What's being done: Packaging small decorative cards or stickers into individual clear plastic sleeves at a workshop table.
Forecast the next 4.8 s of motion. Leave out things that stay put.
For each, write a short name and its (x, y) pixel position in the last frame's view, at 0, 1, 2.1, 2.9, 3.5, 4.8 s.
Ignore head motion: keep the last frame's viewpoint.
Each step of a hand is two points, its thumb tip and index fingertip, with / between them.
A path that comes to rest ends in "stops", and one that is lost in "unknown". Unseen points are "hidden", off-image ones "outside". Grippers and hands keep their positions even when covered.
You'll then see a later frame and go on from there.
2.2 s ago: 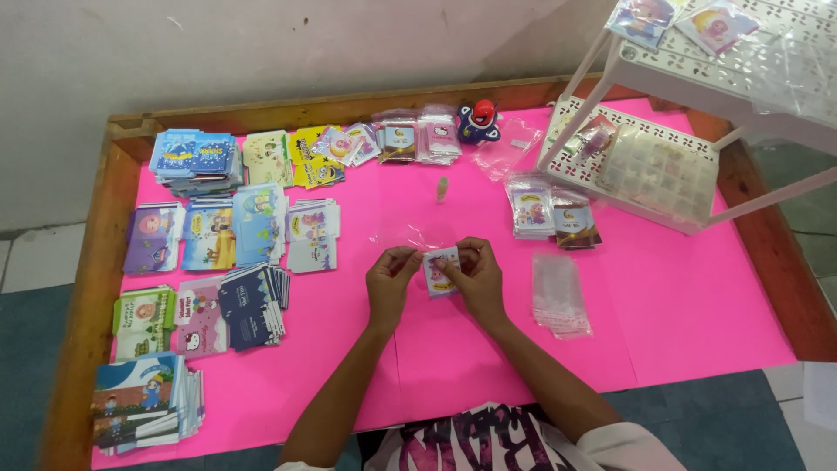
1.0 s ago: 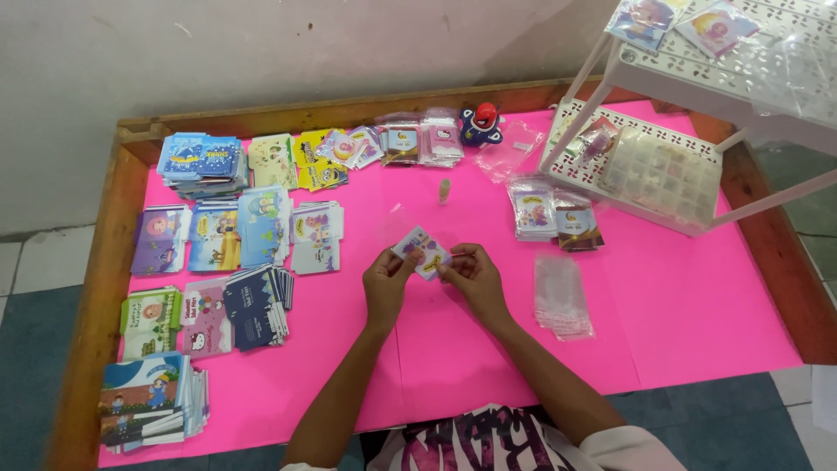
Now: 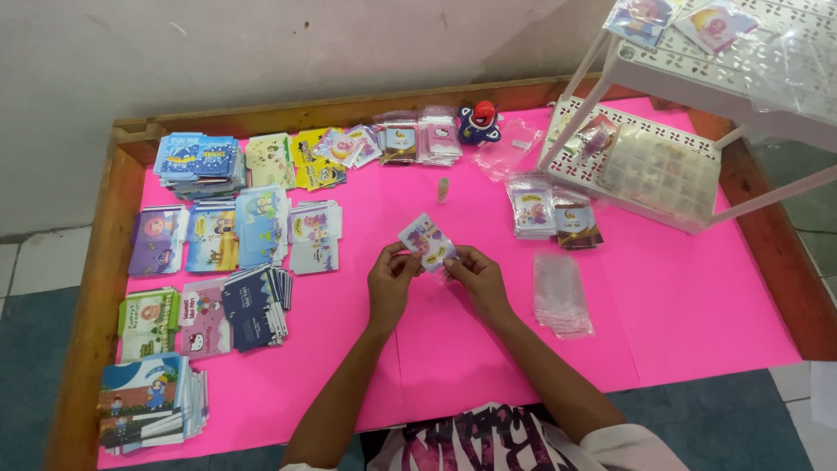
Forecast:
small lilac cartoon envelope: (426, 242) (425, 240) (437, 261) (437, 246) (537, 209) (529, 210)
clear plastic sleeve: (428, 245) (427, 243) (435, 261) (434, 241) (535, 205) (529, 206)
left hand: (416, 256)/(411, 247) (425, 261)/(414, 247) (419, 262)/(418, 249) (417, 258)/(421, 260) (418, 260)/(419, 257) (338, 244)/(315, 230)
right hand: (446, 263)/(445, 253) (447, 263)/(445, 249) (460, 252)/(457, 244) (460, 258)/(459, 254) (553, 217)/(560, 216) (430, 292)/(435, 281)

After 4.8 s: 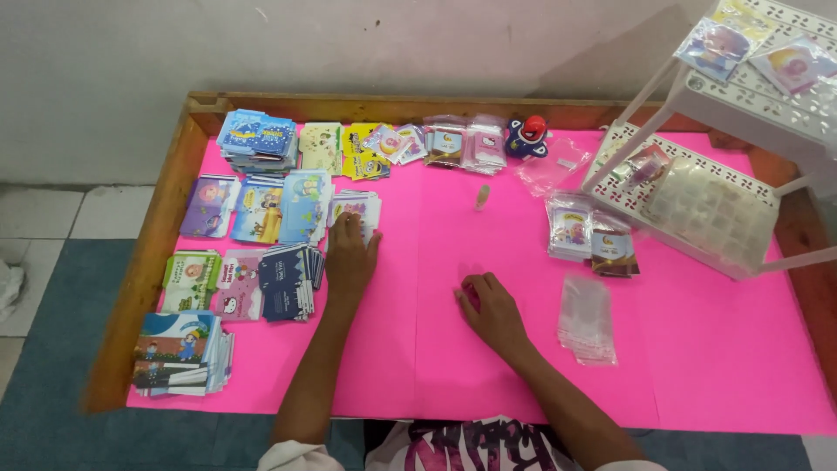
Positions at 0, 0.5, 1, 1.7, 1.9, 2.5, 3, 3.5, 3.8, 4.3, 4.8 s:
cartoon envelope card with white back and flaps: (351, 213) (348, 224) (348, 221) (452, 287) (453, 280) (458, 284) stops
small glue stick: (483, 198) (483, 198) (483, 198) (483, 198) (483, 198) (506, 252) (483, 304) (495, 295) (480, 308) (482, 262) (492, 275)
left hand: (377, 235)/(357, 218) (371, 238)/(365, 234) (357, 224)/(357, 222) (445, 285)/(436, 235) (440, 277)/(434, 235) (453, 280)/(450, 271) (457, 283)/(458, 272) stops
right hand: (459, 295)/(465, 285) (458, 297)/(465, 286) (459, 298)/(465, 287) (476, 278)/(478, 265) (472, 249)/(478, 234) (490, 248)/(497, 230) (467, 311)/(472, 300) (484, 301)/(489, 291) (467, 317)/(470, 305) (471, 269)/(474, 260) (481, 284)/(482, 273)

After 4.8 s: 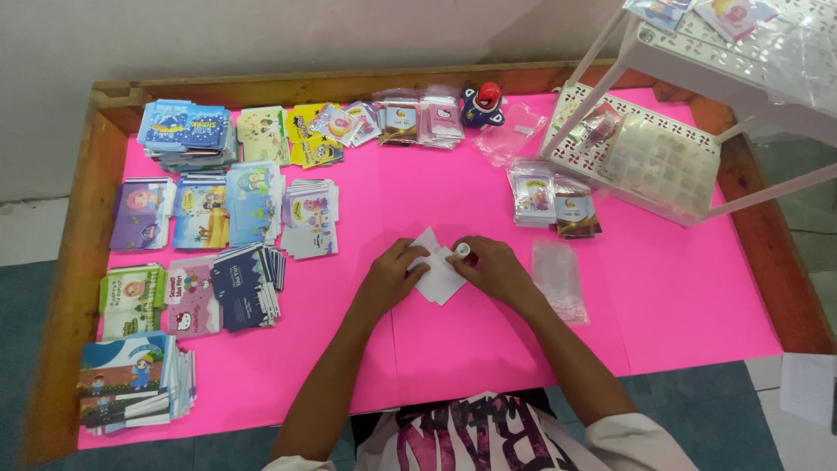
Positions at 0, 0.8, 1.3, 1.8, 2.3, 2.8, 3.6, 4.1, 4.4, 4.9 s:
small glue stick: (462, 251) (452, 289) (449, 296) (452, 244) (454, 284) (452, 292) (458, 239) (453, 174) (440, 155) (439, 152)
left hand: (426, 264)/(427, 254) (426, 266)/(427, 254) (426, 267)/(427, 255) (425, 265)/(427, 255) (427, 265)/(427, 254) (426, 266)/(427, 255) (425, 265)/(427, 255) (440, 286)/(423, 278) (451, 309)/(444, 275) (438, 290)/(433, 281)
right hand: (453, 263)/(452, 251) (444, 300)/(442, 289) (438, 305)/(437, 295) (442, 255)/(443, 243) (446, 294)/(445, 284) (443, 300)/(440, 289) (448, 246)/(446, 229) (446, 183)/(456, 168) (432, 162)/(444, 147) (452, 223)/(453, 207)

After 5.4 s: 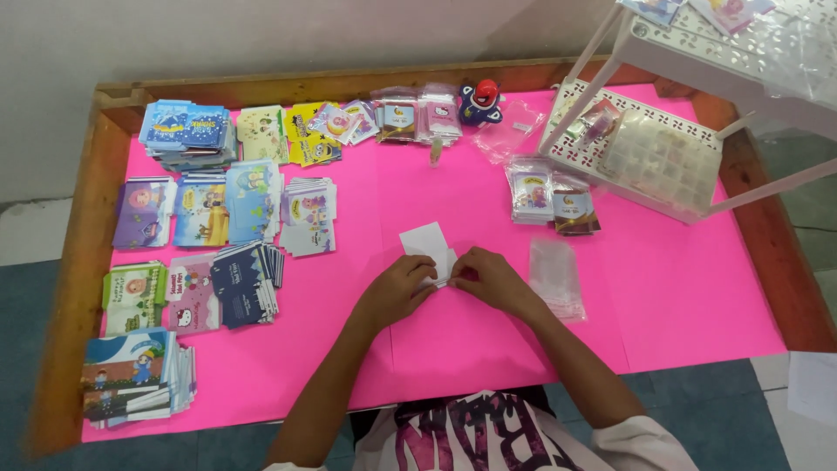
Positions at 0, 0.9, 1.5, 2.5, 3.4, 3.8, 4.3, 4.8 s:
cartoon envelope card with white back and flaps: (428, 254) (426, 256) (425, 256) (430, 257) (426, 256) (430, 257) (433, 258) (421, 282)
left hand: (434, 287)/(432, 279) (417, 300)/(423, 298) (415, 300)/(421, 299) (418, 303)/(420, 300) (424, 305)/(422, 301) (428, 307)/(423, 298) (440, 317)/(434, 292) (462, 305)/(454, 281)
right hand: (454, 285)/(453, 275) (440, 287)/(452, 286) (430, 293)/(441, 296) (467, 282)/(471, 285) (433, 291)/(442, 293) (459, 283)/(463, 287) (470, 277)/(475, 281) (453, 274)/(445, 245)

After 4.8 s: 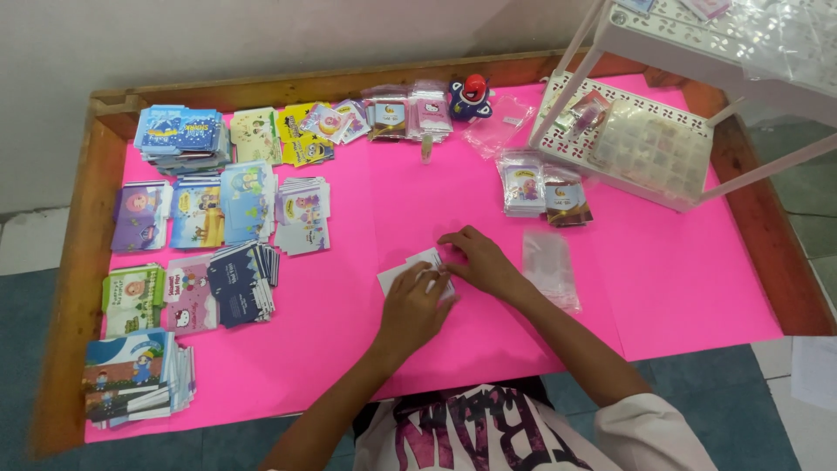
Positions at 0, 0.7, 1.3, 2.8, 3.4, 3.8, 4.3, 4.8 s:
left hand: (455, 298)/(447, 275) (415, 260)/(416, 258) (411, 271)/(417, 265) (399, 281)/(408, 270) stops
right hand: (446, 267)/(438, 240) (442, 269)/(432, 249) (448, 270)/(436, 254) (418, 257)/(427, 257) (428, 255)/(431, 254) (443, 249)/(446, 249) (415, 258)/(418, 257) (417, 259)/(420, 258)

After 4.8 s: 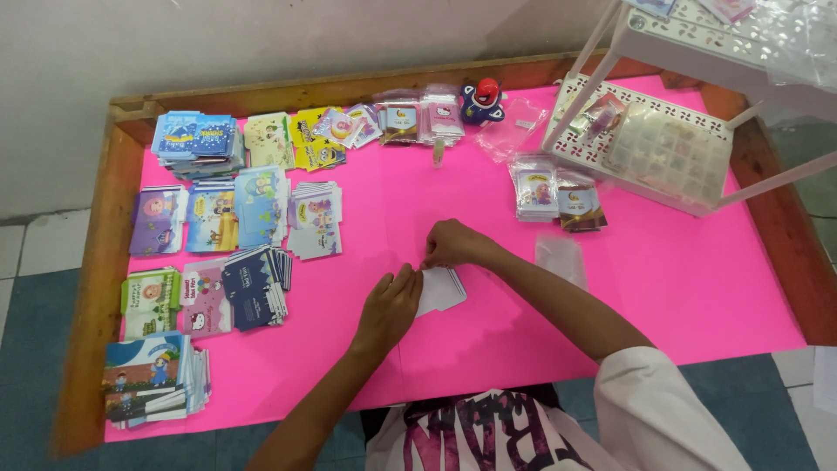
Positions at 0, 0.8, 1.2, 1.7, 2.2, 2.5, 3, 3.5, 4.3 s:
cartoon envelope card with white back and flaps: (435, 289) (433, 287) (433, 291) (435, 295) (437, 251) (438, 241) (439, 253) (441, 262) (443, 269)
left hand: (411, 286)/(420, 275) (426, 293)/(417, 270) (425, 294)/(426, 259) (427, 296)/(424, 278) (428, 260)/(387, 218) (429, 250)/(401, 219) (427, 249)/(424, 238) (429, 255)/(429, 244) (434, 257)/(434, 256)
right hand: (429, 264)/(432, 263) (461, 246)/(464, 244) (439, 271)/(435, 262) (442, 279)/(441, 269) (455, 262)/(455, 251) (461, 253)/(460, 242) (462, 256)/(457, 241) (467, 242)/(457, 234) (456, 244)/(454, 244)

